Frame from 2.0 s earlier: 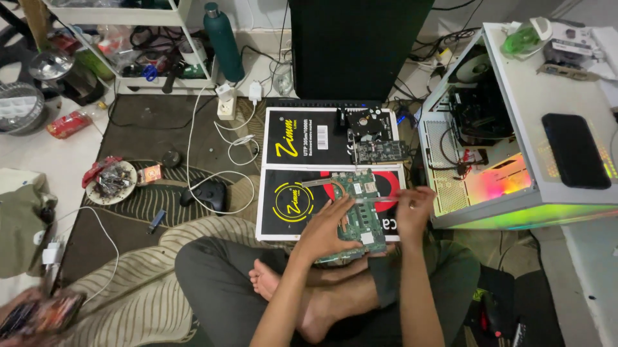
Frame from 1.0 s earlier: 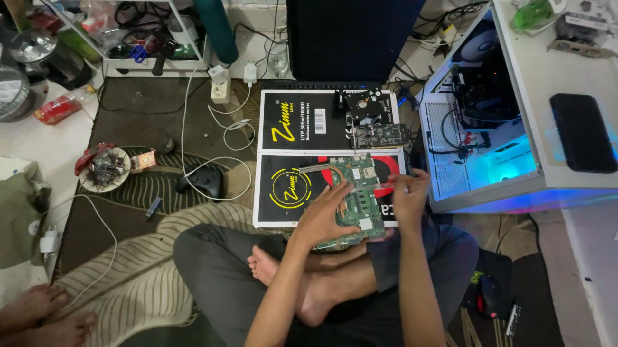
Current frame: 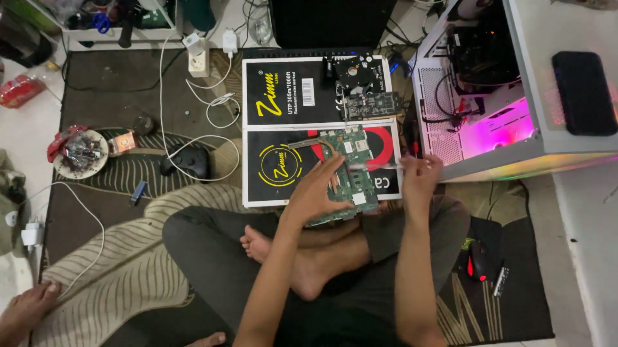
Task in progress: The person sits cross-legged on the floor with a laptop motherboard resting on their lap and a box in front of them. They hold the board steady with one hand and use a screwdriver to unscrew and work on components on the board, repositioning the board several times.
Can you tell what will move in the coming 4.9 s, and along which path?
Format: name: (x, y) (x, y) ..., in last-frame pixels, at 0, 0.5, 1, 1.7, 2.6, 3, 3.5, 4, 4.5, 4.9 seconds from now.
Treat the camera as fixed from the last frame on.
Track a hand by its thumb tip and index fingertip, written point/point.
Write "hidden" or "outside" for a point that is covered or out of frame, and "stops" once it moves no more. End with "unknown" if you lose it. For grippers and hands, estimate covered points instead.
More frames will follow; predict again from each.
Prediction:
thin hand tool with reddish handle: (382, 167) (388, 182) (384, 186) (383, 199) (358, 205) (381, 205) (373, 211) (367, 211) (372, 208) (360, 211)
left hand: (354, 208)/(343, 156) (351, 221)/(344, 157) (353, 218)/(343, 159) (357, 208)/(345, 160) (319, 216)/(324, 228) (324, 223)/(327, 233) (330, 218)/(334, 231) (338, 216)/(340, 233) (335, 217)/(337, 230) (331, 216)/(336, 229)
right hand: (411, 156)/(424, 154) (417, 174)/(431, 170) (414, 177)/(428, 175) (399, 194)/(413, 189) (386, 208)/(387, 202) (412, 207)/(418, 208) (405, 203)/(410, 205) (399, 202)/(404, 205) (404, 197)/(407, 203) (388, 203)/(393, 206)

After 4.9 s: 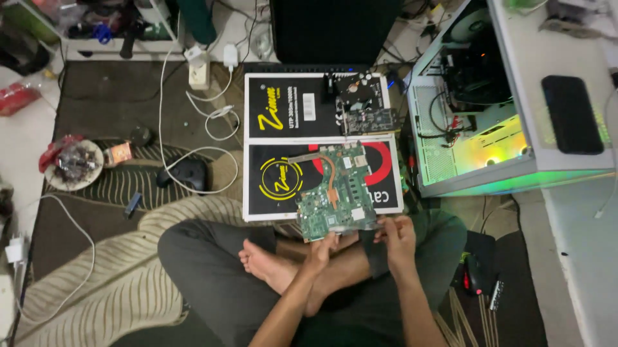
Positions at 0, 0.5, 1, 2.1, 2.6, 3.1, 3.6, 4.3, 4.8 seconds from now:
thin hand tool with reddish handle: (361, 227) (370, 231) (369, 230) (371, 232) (384, 218) (382, 219) (374, 220) (384, 211) (371, 219)
right hand: (389, 219)/(394, 222) (466, 233)/(469, 234) (461, 260)/(488, 260) (380, 245)/(380, 227) (399, 215)/(394, 215) (402, 213)/(396, 214) (389, 217)/(390, 217) (400, 207)/(397, 211) (388, 214)/(391, 215)

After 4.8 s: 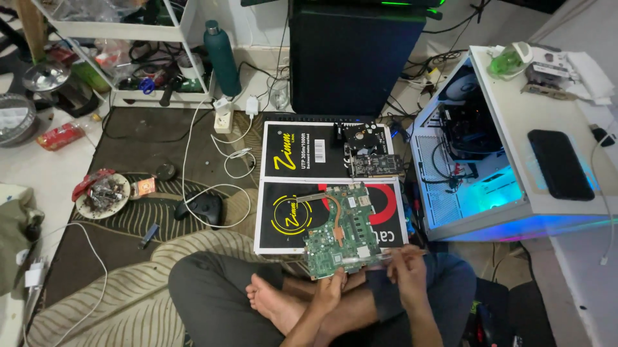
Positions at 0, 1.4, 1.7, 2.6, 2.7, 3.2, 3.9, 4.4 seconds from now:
thin hand tool with reddish handle: (379, 257) (389, 251) (390, 251) (395, 244) (376, 256) (390, 249) (377, 256) (390, 249)
right hand: (396, 253)/(398, 254) (406, 248)/(407, 251) (406, 246)/(401, 249) (410, 245)/(403, 249) (392, 253)/(392, 253) (407, 245)/(402, 249) (393, 254)/(393, 257) (409, 246)/(407, 249)

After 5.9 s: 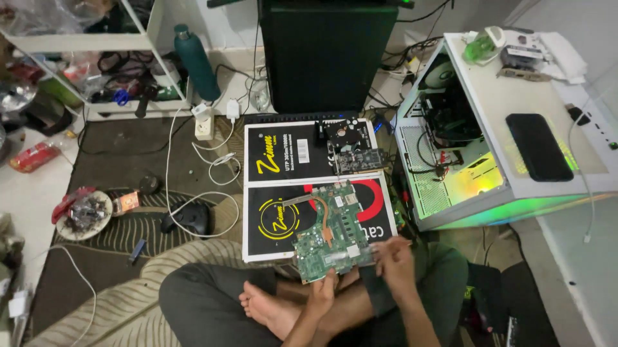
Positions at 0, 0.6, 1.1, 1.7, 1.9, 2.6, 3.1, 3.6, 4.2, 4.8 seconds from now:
thin hand tool with reddish handle: (365, 251) (366, 252) (389, 241) (387, 242) (370, 256) (388, 245) (369, 253) (376, 250) (377, 246) (381, 247)
right hand: (382, 247)/(383, 248) (385, 247)/(382, 247) (410, 239)/(412, 242) (411, 239)/(410, 243) (389, 249)/(389, 251) (408, 240)/(409, 241) (385, 248)/(387, 250) (389, 246)/(382, 249) (392, 242)/(386, 245) (397, 242)/(397, 243)

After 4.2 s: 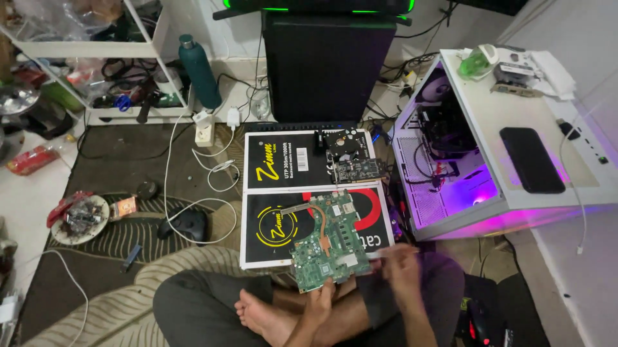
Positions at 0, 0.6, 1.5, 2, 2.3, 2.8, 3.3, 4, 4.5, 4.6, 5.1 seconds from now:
thin hand tool with reddish handle: (375, 254) (378, 255) (384, 252) (371, 257) (368, 263) (362, 266) (382, 257) (375, 265) (381, 254) (382, 256) (380, 251)
right hand: (390, 251)/(384, 253) (394, 250)/(395, 251) (401, 248)/(399, 251) (385, 253)/(382, 256) (386, 254)/(384, 257) (376, 260)/(373, 264) (401, 254)/(398, 255) (396, 256)/(391, 259) (395, 250)/(390, 253) (394, 253)/(394, 256) (398, 246)/(391, 249)

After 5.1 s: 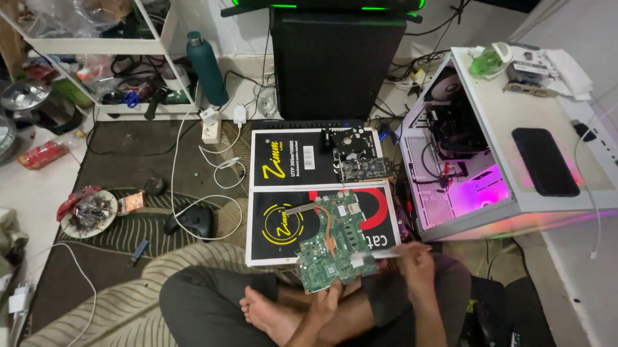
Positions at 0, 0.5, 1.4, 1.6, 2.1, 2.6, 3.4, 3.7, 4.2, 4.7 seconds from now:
thin hand tool with reddish handle: (388, 253) (366, 271) (365, 266) (377, 257) (382, 251) (371, 248) (358, 206) (363, 204) (361, 204) (359, 210)
left hand: (335, 284)/(340, 282) (333, 291)/(336, 292) (327, 284)/(326, 269) (331, 288)/(334, 277) (332, 283)/(337, 280) (361, 285)/(349, 258) (351, 269)/(331, 225) (358, 252)/(335, 213) (357, 249)/(333, 206) (356, 248)/(330, 206)
right hand: (406, 248)/(399, 251) (383, 263)/(380, 267) (382, 261)/(384, 258) (392, 253)/(388, 255) (397, 247)/(397, 247) (377, 246)/(379, 244) (368, 195)/(385, 177) (380, 190)/(392, 176) (377, 189)/(388, 174) (375, 193)/(384, 175)

